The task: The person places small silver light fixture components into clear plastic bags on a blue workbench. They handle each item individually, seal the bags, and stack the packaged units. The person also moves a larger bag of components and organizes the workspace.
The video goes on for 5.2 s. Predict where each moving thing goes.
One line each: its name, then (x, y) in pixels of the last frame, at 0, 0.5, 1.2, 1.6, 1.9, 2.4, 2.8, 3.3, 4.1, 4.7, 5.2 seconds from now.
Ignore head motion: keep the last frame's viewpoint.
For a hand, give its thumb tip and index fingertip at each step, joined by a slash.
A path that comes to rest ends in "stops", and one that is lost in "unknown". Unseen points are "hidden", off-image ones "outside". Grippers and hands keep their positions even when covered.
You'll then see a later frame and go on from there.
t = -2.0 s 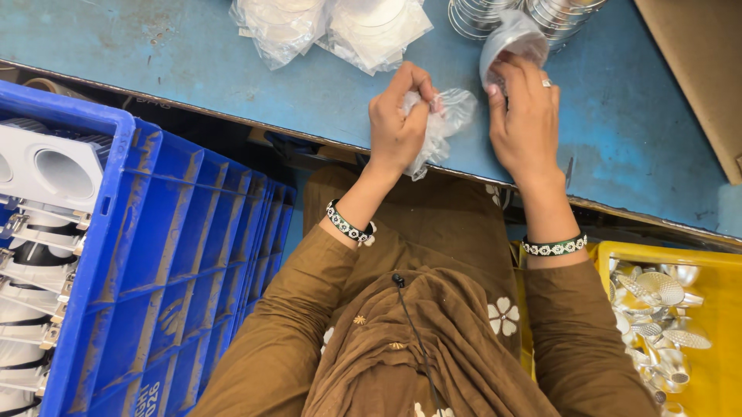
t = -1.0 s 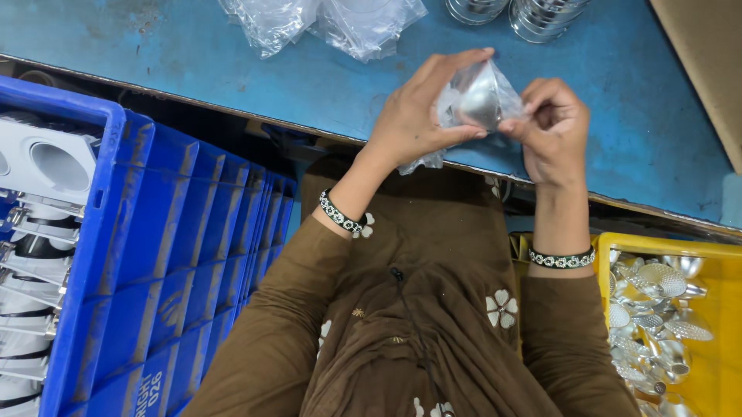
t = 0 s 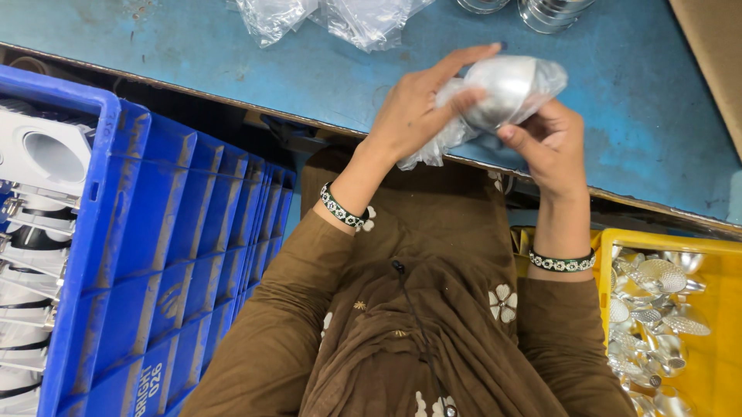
wad of crumpled clear plastic bags: (441, 127) (439, 125) (433, 114) (432, 114) (432, 112) (437, 113) (435, 117) (442, 125) (428, 104) (447, 92) (445, 90)
silver reflector cone: (501, 90) (502, 100) (476, 86) (472, 90) (475, 87) (483, 81) (498, 79) (509, 73) (548, 79) (576, 6) outside
left hand: (483, 104)/(491, 53) (475, 89)/(473, 77) (442, 51)/(438, 48) (443, 51)/(436, 49) (443, 52)/(437, 51) (450, 59)/(440, 53) (464, 77)/(449, 42) (470, 93)/(459, 85) (414, 68)/(436, 38) (438, 80)/(428, 70) (440, 81)/(431, 68)
right hand: (500, 132)/(504, 100) (510, 123)/(520, 95) (523, 103)/(520, 97) (502, 118)/(497, 110) (508, 116)/(506, 97) (492, 120)/(493, 107) (522, 107)/(525, 96) (523, 106)/(529, 89) (516, 85)/(579, 43) (534, 50)/outside outside

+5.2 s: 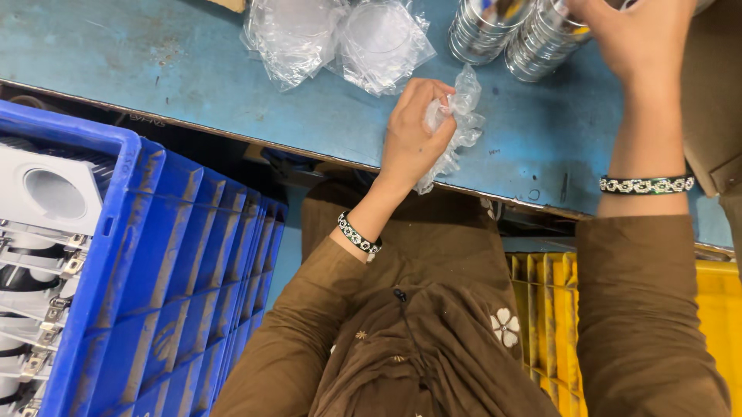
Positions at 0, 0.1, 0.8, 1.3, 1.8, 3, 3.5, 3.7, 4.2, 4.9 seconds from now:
wad of crumpled clear plastic bags: (452, 125) (453, 125) (456, 124) (456, 125) (483, 129) (465, 149) (436, 146) (453, 146) (448, 148) (424, 145)
silver reflector cone: (586, 7) (585, 7) (599, 11) (599, 17) (609, 10) stops
silver reflector cone: hidden hidden hidden hidden hidden (540, 121) (504, 122) (505, 124) (506, 124) (481, 111)
left hand: (447, 117)/(440, 106) (447, 117)/(439, 105) (450, 116)/(443, 106) (449, 116)/(443, 105) (469, 139)/(482, 132) (501, 161)/(506, 98) (477, 125)/(469, 110) (492, 155)/(485, 103) (484, 151)/(464, 134) (444, 114)/(437, 109)
right hand: (589, 5)/outside (591, 4)/outside (569, 11)/outside (566, 13)/(610, 6) (647, 13)/outside (582, 113)/(578, 109) (538, 115)/(538, 104) (534, 108)/(535, 103) (538, 116)/(534, 103) (531, 119)/(536, 99)

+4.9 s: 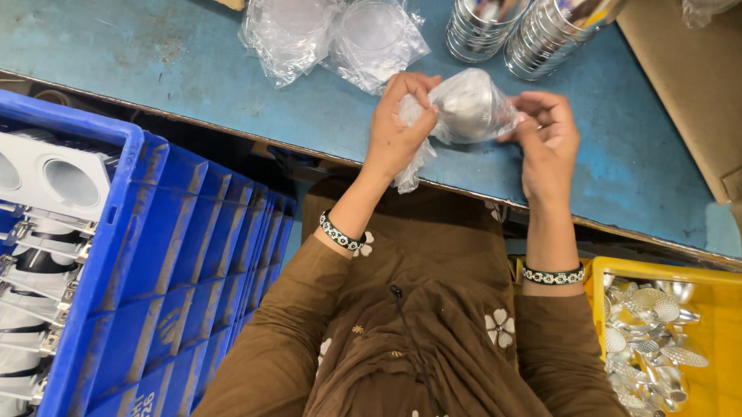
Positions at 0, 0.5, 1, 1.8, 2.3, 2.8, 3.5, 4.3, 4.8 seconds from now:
wad of crumpled clear plastic bags: (413, 139) (405, 134) (393, 129) (439, 147) (445, 150) (461, 145) (457, 143) (441, 153) (429, 151)
silver reflector cone: (468, 107) (453, 114) (484, 109) (506, 109) outside outside stops
silver reflector cone: hidden hidden hidden hidden hidden hidden (627, 59) (478, 111) (473, 129)
left hand: (432, 109)/(424, 104) (403, 100)/(402, 88) (393, 99)/(388, 85) (442, 122)/(441, 116) (448, 125)/(447, 120) (476, 139)/(464, 129) (478, 138)/(476, 117) (455, 109)/(465, 78) (447, 104)/(439, 105)
right hand: (518, 115)/(523, 95) (471, 149)/(480, 126) (498, 131)/(508, 100) (482, 125)/(536, 82) (588, 12)/outside outside (617, 66)/(636, 49) (495, 142)/(508, 139) (483, 145)/(483, 117)

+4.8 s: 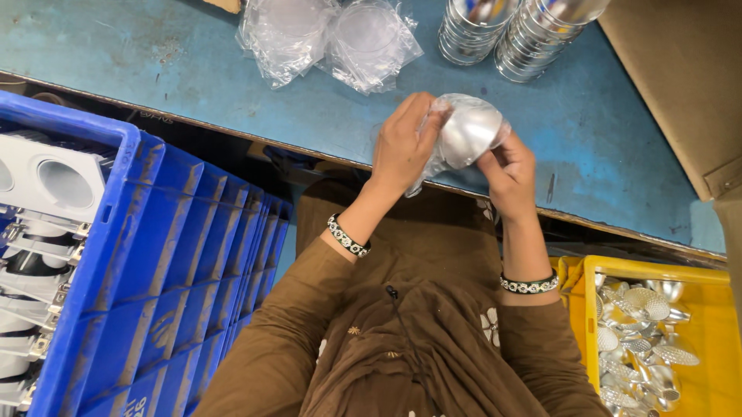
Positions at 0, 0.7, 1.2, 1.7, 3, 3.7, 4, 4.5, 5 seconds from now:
wad of crumpled clear plastic bags: (427, 153) (422, 137) (409, 136) (429, 139) (447, 142) (452, 140) (455, 145) (458, 136) (458, 139)
silver reflector cone: (470, 132) (457, 123) (470, 131) (501, 121) outside stops
silver reflector cone: hidden hidden hidden hidden hidden (663, 5) (622, 89) (517, 116) (515, 111)
silver reflector cone in clear bag: hidden hidden hidden hidden hidden hidden hidden (495, 113) (473, 73)
left hand: (444, 107)/(436, 108) (429, 120)/(429, 96) (402, 107)/(401, 93) (417, 113)/(423, 104) (439, 115)/(443, 106) (443, 116)/(446, 108) (446, 120)/(448, 112) (483, 155)/(484, 95) (471, 137)/(476, 93)
right hand: (479, 147)/(479, 120) (468, 152)/(490, 97) (476, 155)/(503, 96) (468, 136)/(524, 98) outside (664, 10)/outside (640, 86)/(660, 51) (538, 116)/(542, 93) (541, 103)/(542, 83)

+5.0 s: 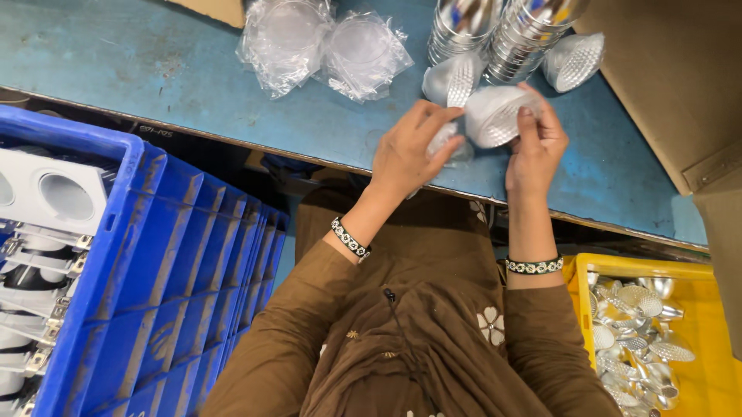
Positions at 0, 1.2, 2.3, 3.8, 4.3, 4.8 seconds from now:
wad of crumpled clear plastic bags: (445, 144) (420, 158) (410, 144) (437, 153) stops
silver reflector cone: (499, 116) (466, 121) (441, 103) (487, 132) (594, 33) outside
left hand: (457, 141)/(459, 100) (437, 127)/(432, 122) (401, 106)/(400, 90) (443, 127)/(435, 117) (443, 127)/(436, 118) (451, 129)/(442, 116)
right hand: (522, 107)/(522, 88) (450, 159)/(452, 115) (485, 137)/(492, 119) (481, 143)/(498, 107) (561, 70)/(620, 22) (571, 14)/outside

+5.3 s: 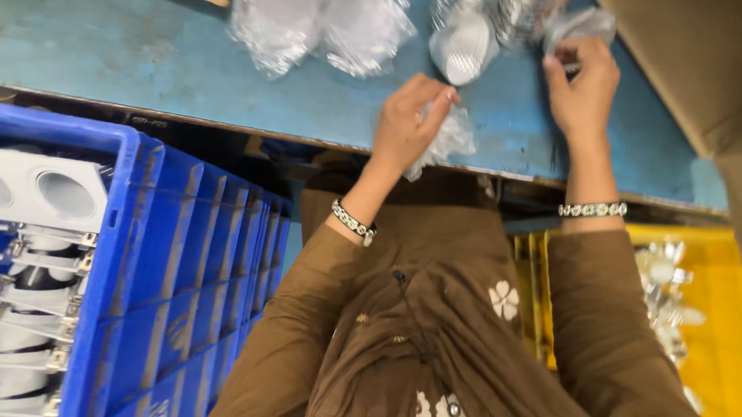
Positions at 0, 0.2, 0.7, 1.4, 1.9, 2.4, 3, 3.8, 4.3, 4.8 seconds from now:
wad of crumpled clear plastic bags: (443, 137) (451, 130) (450, 128) (438, 132) (425, 125) (436, 130) (430, 118) (443, 140) stops
silver reflector cone: (577, 35) (559, 69) (505, 76) (494, 91) (482, 87) (487, 84) (533, 75) (480, 74) hidden hidden
left hand: (447, 90)/(453, 94) (454, 93)/(461, 88) (471, 111)/(472, 67) (450, 81)/(445, 78) (412, 65)/(410, 68) (457, 104)/(445, 86) (425, 90)/(430, 76) (457, 108)/(463, 82) (455, 116)/(465, 94) (457, 116)/(457, 100)
right hand: (553, 63)/(560, 48) (530, 87)/(549, 65) (492, 104)/(506, 95) (473, 128)/(494, 118) (502, 111)/(504, 110) (488, 116)/(495, 94) (547, 97)/(542, 75) (478, 98)/(500, 54) unknown

